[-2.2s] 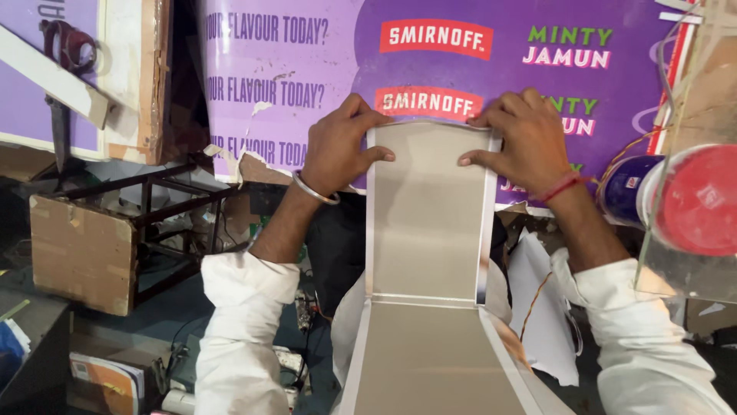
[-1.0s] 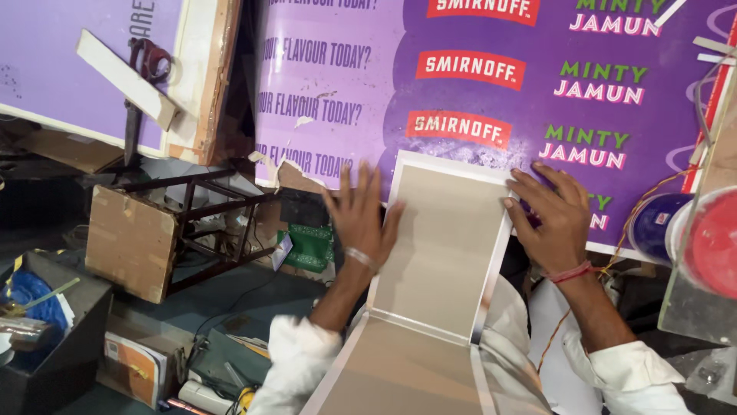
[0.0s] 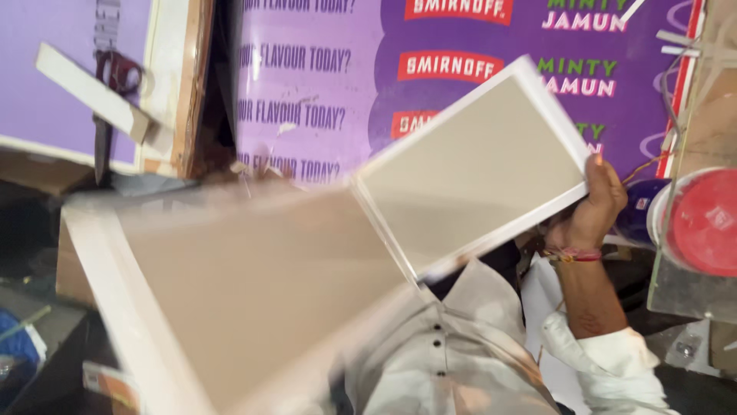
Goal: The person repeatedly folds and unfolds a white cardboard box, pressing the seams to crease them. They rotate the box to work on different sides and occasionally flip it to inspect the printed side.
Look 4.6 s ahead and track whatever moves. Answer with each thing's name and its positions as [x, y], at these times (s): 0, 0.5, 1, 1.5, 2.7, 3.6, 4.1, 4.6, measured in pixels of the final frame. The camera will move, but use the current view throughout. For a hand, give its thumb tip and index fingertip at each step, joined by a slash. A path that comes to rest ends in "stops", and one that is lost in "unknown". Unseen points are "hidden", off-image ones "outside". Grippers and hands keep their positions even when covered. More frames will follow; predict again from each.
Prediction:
white-edged grey two-panel cardboard cover: [386, 233] [370, 106] [398, 124] [426, 284] [440, 287] [433, 290] [432, 286] [430, 292]
left hand: [301, 238]/[312, 220] [412, 217]/[405, 193] [409, 239]/[410, 223] [312, 364]/[355, 340] [395, 166]/[363, 126] [386, 166]/[367, 125] stops
right hand: [600, 162]/[586, 155] [429, 287]/[431, 258] [427, 298]/[430, 276] [477, 189]/[477, 188] [461, 154]/[488, 110] [462, 160]/[492, 121] [467, 153]/[498, 115] [467, 158]/[496, 128]

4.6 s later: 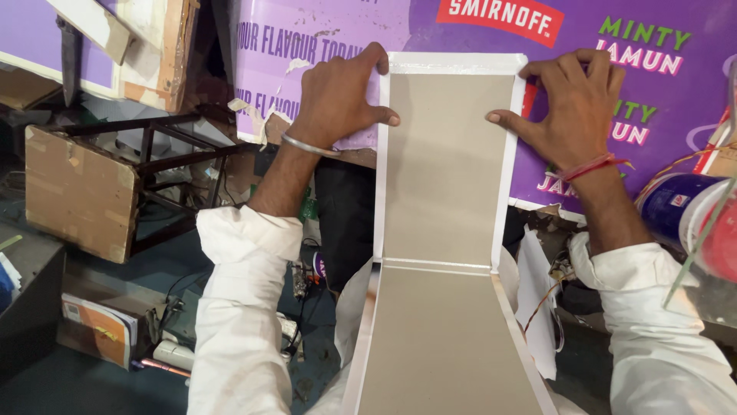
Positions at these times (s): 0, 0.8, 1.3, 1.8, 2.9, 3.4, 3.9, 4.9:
white-edged grey two-panel cardboard cover: [438, 266] [435, 272] [438, 290] [433, 292] [390, 250] hidden hidden hidden
white-edged grey two-panel cardboard cover: hidden hidden hidden hidden outside outside outside [515, 198]
left hand: [396, 122]/[377, 69] [399, 117]/[389, 82] [419, 171]/[394, 122] [472, 146]/[455, 86] [350, 153]/[341, 124] [351, 48]/[342, 21] [414, 115]/[409, 94] [294, 210]/[266, 130]
right hand: [493, 122]/[532, 88] [472, 119]/[490, 72] [471, 165]/[487, 120] [470, 162]/[482, 113] [526, 154]/[553, 120] [499, 190]/[503, 179] [682, 322]/outside [637, 175]/[644, 50]

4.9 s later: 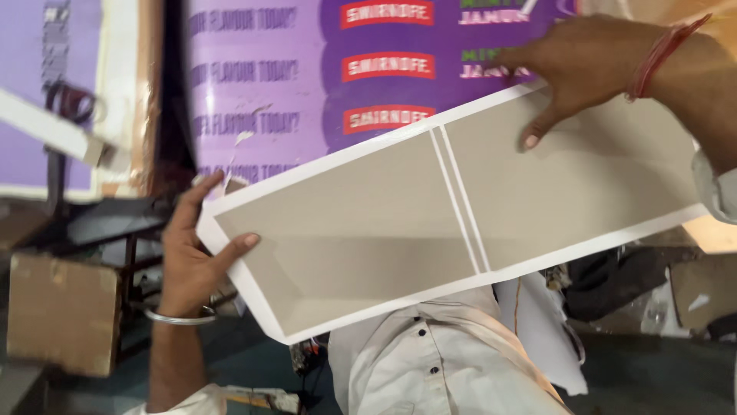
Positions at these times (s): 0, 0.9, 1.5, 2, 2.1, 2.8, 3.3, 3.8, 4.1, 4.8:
white-edged grey two-panel cardboard cover: [461, 201] [368, 146] [365, 163] [352, 158] [350, 156] [357, 158] [375, 162] [383, 154] stops
left hand: [257, 235]/[222, 175] [381, 131]/[363, 65] [434, 159]/[402, 98] [424, 151]/[388, 91] [415, 143]/[389, 91] [404, 144]/[391, 83] [321, 142]/[301, 103] [289, 146]/[261, 95] [283, 137]/[240, 101] [323, 133]/[298, 92]
right hand: [523, 145]/[494, 59] [433, 110]/[432, 72] [432, 126]/[429, 92] [442, 120]/[476, 82] [419, 125]/[437, 87] [405, 124]/[410, 80] [328, 128]/[328, 76] [316, 134]/[313, 89] [318, 134]/[316, 89] [321, 127]/[321, 84]

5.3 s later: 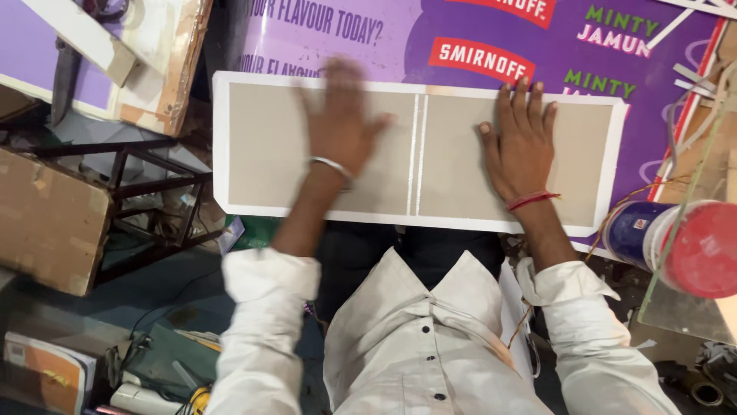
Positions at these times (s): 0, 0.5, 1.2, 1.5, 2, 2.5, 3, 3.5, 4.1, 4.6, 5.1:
white-edged grey two-panel cardboard cover: [418, 154] [417, 153] [420, 152] [414, 157] [395, 153] [323, 111] [375, 132] [373, 140] [374, 152] [355, 160] [391, 153]
left hand: [394, 118]/[358, 64] [461, 250]/[460, 242] [367, 203]/[353, 193] [365, 207]/[350, 198] [331, 210]/[307, 204] unknown
right hand: [486, 124]/[509, 86] [482, 128]/[506, 89] [471, 139]/[500, 92] [461, 144]/[493, 90] [464, 139]/[491, 99] [315, 282]/[314, 218] [481, 155]/[526, 83] [491, 146]/[513, 105] [485, 151]/[535, 98] [455, 164]/[478, 118] [428, 119]/[445, 72]

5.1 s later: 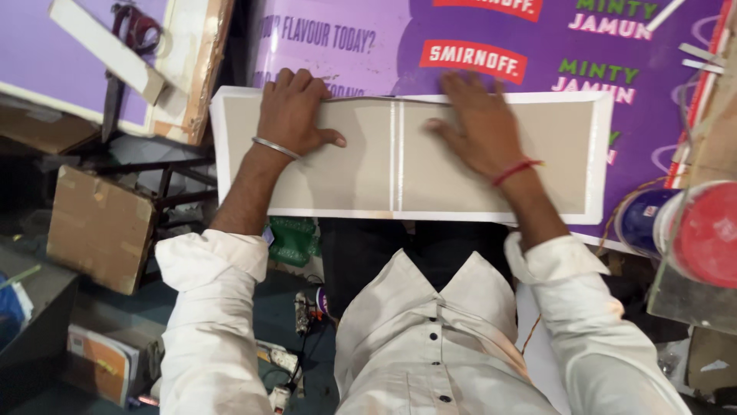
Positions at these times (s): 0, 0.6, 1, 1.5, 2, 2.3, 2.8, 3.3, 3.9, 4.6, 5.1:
white-edged grey two-panel cardboard cover: [396, 157] [395, 155] [401, 154] [404, 157] [406, 160] [399, 158] [404, 158] [401, 162] [401, 180] [409, 221] [442, 202]
left hand: [341, 145]/[322, 97] [321, 153]/[292, 94] [335, 131]/[294, 85] [370, 147]/[331, 90] [454, 165]/[434, 100] [330, 133]/[274, 89] [475, 157]/[455, 98] [370, 232]/[370, 238] [318, 248]/[309, 244] [319, 236]/[332, 228] [368, 199]/[372, 203]
right hand: [429, 122]/[444, 75] [346, 137]/[352, 87] [352, 130]/[358, 83] [406, 138]/[436, 80] [449, 145]/[482, 94] [492, 133]/[534, 89] [501, 136]/[543, 94] [504, 142]/[541, 101] [394, 259]/[395, 174] [462, 261]/[460, 240] [486, 255]/[498, 250]

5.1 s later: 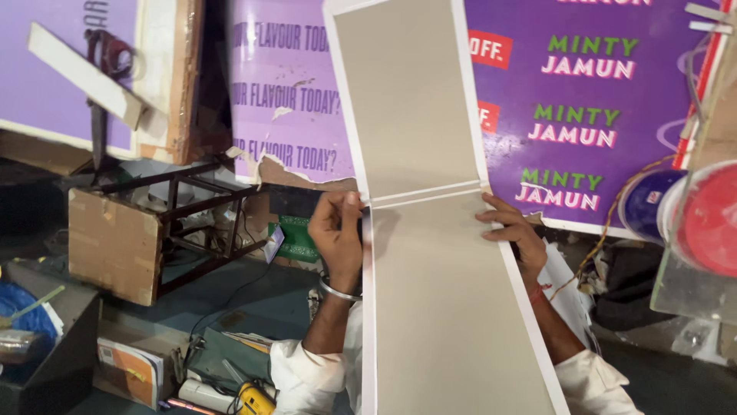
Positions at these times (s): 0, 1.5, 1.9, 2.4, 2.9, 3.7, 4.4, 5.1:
white-edged grey two-panel cardboard cover: [425, 194] [418, 204] [417, 205] [424, 228] [430, 267] [419, 264] [426, 258] [427, 257]
left hand: [351, 198]/[356, 201] [370, 239]/[369, 232] [372, 239]/[371, 233] [384, 258]/[378, 245] [379, 290]/[378, 279] [349, 183]/[338, 158] [363, 150]/[345, 84] [362, 151]/[343, 89]
right hand: [475, 244]/[487, 238] [469, 196]/[485, 185] [468, 194]/[484, 186] [483, 234]/[477, 226] [467, 183]/[461, 171] [447, 160]/[438, 147] [472, 101]/[486, 79] [463, 104]/[480, 71]

